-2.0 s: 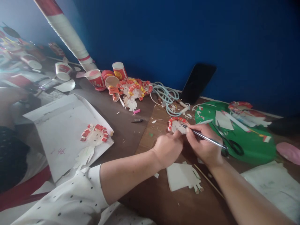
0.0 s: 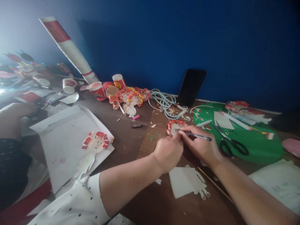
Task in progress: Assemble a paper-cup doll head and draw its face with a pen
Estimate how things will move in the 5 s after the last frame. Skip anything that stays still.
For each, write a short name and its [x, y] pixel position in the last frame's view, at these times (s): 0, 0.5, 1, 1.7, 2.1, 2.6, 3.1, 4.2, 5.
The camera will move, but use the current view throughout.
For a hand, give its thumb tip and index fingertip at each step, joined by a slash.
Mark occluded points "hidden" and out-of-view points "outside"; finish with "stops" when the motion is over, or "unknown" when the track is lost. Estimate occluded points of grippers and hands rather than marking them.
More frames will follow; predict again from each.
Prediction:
black pen: [195, 135] [195, 136] [195, 135] [194, 135] [209, 135] [202, 134] [200, 134] stops
right hand: [182, 132]/[181, 130] [182, 133]/[181, 130] [182, 133]/[180, 130] [182, 132]/[180, 130] [191, 129]/[191, 127] [188, 130]/[187, 129] stops

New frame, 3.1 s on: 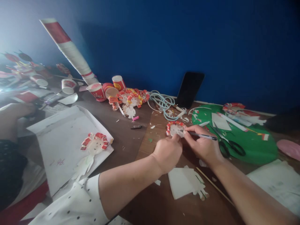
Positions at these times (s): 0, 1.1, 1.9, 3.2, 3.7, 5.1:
black pen: [199, 135] [198, 135] [198, 134] [201, 134] [211, 135] [206, 129]
left hand: [176, 147]/[176, 145] [176, 147]/[177, 145] [176, 147]/[177, 145] [176, 148]/[177, 145] [176, 147]/[177, 142] [167, 128]/[169, 119]
right hand: [186, 132]/[185, 130] [185, 132]/[185, 130] [185, 131]/[185, 130] [187, 130]/[186, 128] [193, 127]/[192, 124] [200, 126]/[199, 117]

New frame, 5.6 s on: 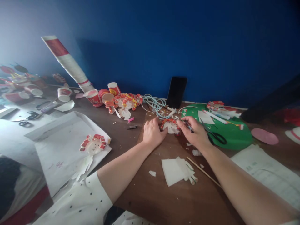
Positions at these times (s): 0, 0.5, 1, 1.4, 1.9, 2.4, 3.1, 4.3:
paper doll head with red curled hair: [171, 126] [170, 126] [171, 125] [172, 123] [171, 125] [172, 126] [168, 121] [173, 104]
black pen: [187, 126] [186, 126] [189, 125] [193, 126] [194, 125] [188, 129] hidden hidden
left hand: [165, 128]/[159, 118] [162, 128]/[161, 119] [163, 127]/[162, 117] [166, 127]/[161, 115] [167, 125]/[163, 116] [168, 127]/[165, 118] [164, 124]/[160, 117] [169, 109]/[165, 103]
right hand: [179, 122]/[181, 120] [178, 125]/[180, 121] [180, 122]/[182, 118] [182, 119]/[185, 115] [182, 121]/[186, 113] [178, 122]/[181, 116] [195, 124]/[186, 116] [188, 101]/[187, 100]

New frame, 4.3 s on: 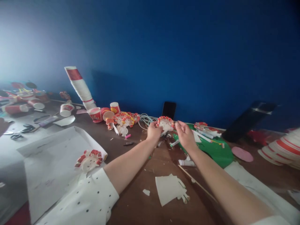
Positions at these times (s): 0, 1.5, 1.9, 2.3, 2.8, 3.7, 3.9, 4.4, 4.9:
paper doll head with red curled hair: [166, 124] [168, 125] [168, 125] [167, 126] [167, 126] [173, 123] [171, 123] [168, 123] [168, 121]
left hand: [163, 128]/[160, 123] [166, 125]/[164, 122] [164, 125]/[164, 122] [164, 124]/[164, 121] [166, 124]/[165, 119] [168, 124]/[163, 118] [170, 128]/[167, 124] [170, 126]/[167, 126] [167, 126]/[165, 125]
right hand: [177, 122]/[177, 121] [170, 125]/[174, 121] [169, 125]/[173, 121] [168, 126]/[170, 122] [167, 127]/[168, 123] [173, 124]/[174, 122] [172, 124]/[173, 121] [169, 125]/[171, 122] [176, 119]/[180, 117]

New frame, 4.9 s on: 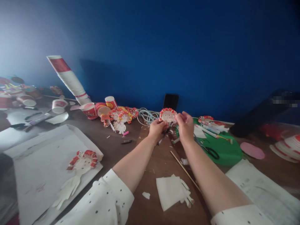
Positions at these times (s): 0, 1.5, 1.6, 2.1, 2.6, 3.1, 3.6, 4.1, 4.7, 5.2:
paper doll head with red curled hair: [168, 116] [162, 137] [163, 140] [167, 131] stops
white trapezoid paper piece: [168, 192] [168, 192] [168, 192] [168, 192] [168, 186] [159, 163] [167, 161] [167, 144] [170, 138] [163, 135]
white paper doll body cutout: [183, 191] [183, 191] [183, 191] [183, 191] [183, 191] [176, 180] [191, 161] [189, 154] [188, 155] [170, 160]
white glue stick: [185, 162] [185, 162] [185, 162] [192, 166] [192, 159] [194, 160] stops
left hand: [167, 122]/[165, 122] [163, 143]/[158, 141] [163, 146]/[159, 144] [154, 162]/[153, 156] [168, 189]/[165, 183] [158, 166]/[159, 165] [165, 162]/[162, 166] [166, 145]/[160, 147] [169, 139]/[166, 142] [160, 136]/[160, 136]
right hand: [177, 115]/[182, 112] [220, 203]/[219, 204] [222, 202]/[220, 204] [195, 164]/[193, 162] [190, 171]/[187, 170] [177, 178]/[177, 175] [189, 151]/[194, 159] [190, 148]/[190, 154] [189, 149]/[190, 156] [171, 155]/[173, 159]

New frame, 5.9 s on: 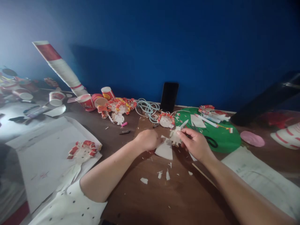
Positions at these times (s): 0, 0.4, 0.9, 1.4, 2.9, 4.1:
white paper doll body cutout: [176, 136] [168, 142] [165, 144] [165, 146] stops
left hand: [165, 139]/[156, 149] [156, 138]/[153, 141] [161, 148]/[161, 150] [160, 158]/[160, 158] [154, 153]/[155, 155] [157, 147]/[157, 150]
right hand: [177, 132]/[177, 136] [170, 139]/[170, 134] [167, 145]/[166, 137] [167, 146]/[166, 137] [169, 146]/[166, 138] [170, 145]/[168, 143]

